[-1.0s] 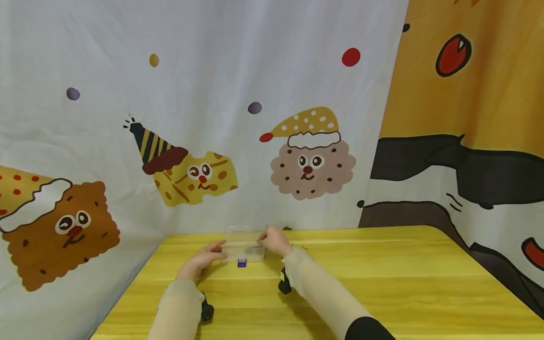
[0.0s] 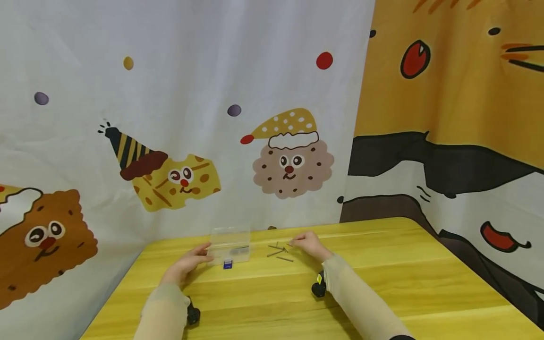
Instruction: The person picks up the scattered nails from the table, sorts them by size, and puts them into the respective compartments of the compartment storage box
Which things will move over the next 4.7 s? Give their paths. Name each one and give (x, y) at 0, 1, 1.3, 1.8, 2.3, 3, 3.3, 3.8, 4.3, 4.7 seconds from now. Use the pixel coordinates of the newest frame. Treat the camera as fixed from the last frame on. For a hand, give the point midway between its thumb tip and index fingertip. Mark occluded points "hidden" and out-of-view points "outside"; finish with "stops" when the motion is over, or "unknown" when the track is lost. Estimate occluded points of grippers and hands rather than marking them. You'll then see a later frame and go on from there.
long metal nail: (285, 259) (283, 258) (284, 259) (283, 259) (285, 255) (283, 237) (276, 234) (265, 237) (252, 238) (246, 242)
right hand: (291, 244) (292, 262) (292, 263) (292, 262) (293, 254) (291, 233) (285, 230) (272, 234) (259, 234) (254, 238)

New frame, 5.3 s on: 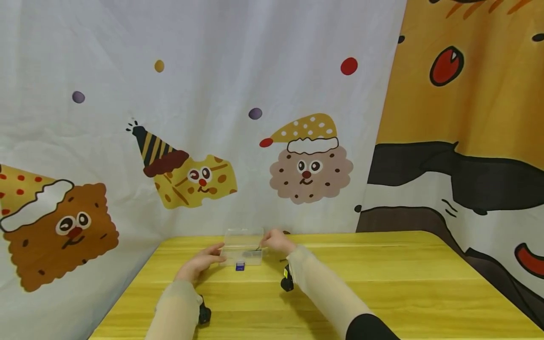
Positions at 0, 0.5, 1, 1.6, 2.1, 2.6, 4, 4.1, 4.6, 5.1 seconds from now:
right hand: (264, 249) (257, 251) (261, 248) (282, 242) (297, 248) (297, 256) (296, 258) (296, 258) (298, 255) (301, 246)

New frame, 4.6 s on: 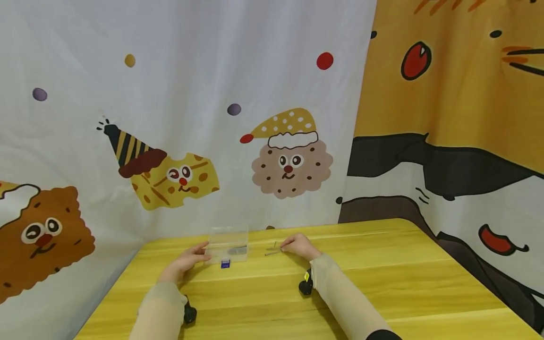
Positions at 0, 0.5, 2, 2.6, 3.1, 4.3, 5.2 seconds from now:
long metal nail: (274, 248) (277, 239) (261, 231) (242, 239) (236, 245) hidden hidden
right hand: (283, 249) (285, 240) (267, 231) (252, 238) (244, 244) (250, 238) (279, 243)

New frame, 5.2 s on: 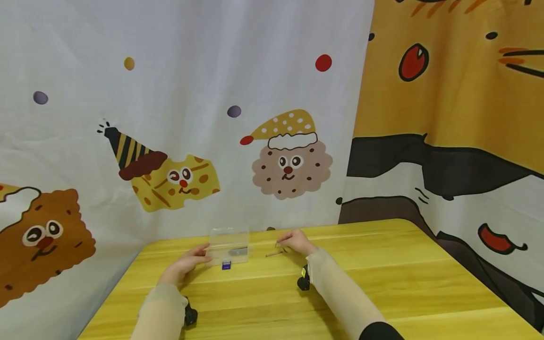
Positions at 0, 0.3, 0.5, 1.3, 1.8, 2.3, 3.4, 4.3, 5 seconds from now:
long metal nail: (273, 254) (273, 254) (273, 255) (273, 254) (275, 251) (276, 250) (277, 239) (271, 231) (254, 238)
right hand: (279, 244) (279, 249) (280, 253) (281, 255) (283, 250) (283, 249) (285, 238) (279, 231) (261, 237)

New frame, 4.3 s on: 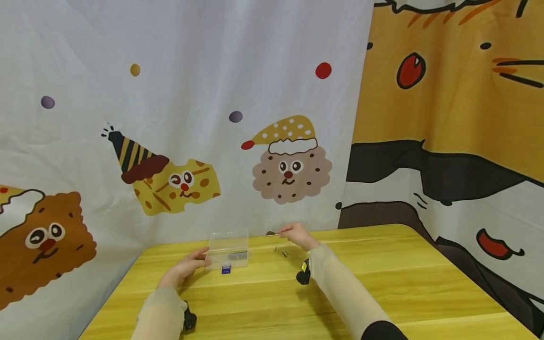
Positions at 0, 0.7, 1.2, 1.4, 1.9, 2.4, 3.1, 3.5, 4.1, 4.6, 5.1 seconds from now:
long metal nail: (271, 235) (254, 242) (241, 246) (239, 248) (235, 251) (235, 252) (236, 256) hidden hidden hidden hidden
right hand: (279, 235) (261, 241) (248, 244) (246, 245) (241, 248) (239, 250) (239, 251) (249, 245) (279, 240) (290, 247) (289, 253)

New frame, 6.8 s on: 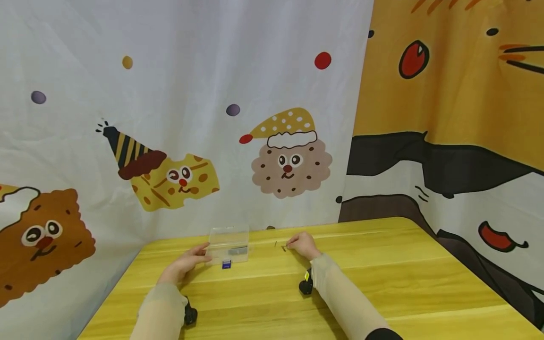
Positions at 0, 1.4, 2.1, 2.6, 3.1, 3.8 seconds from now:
short metal nail: (286, 245) (284, 231) (273, 237) (264, 242) (254, 245) (246, 246)
right hand: (288, 247) (287, 233) (275, 236) (265, 242) (257, 245) (247, 248)

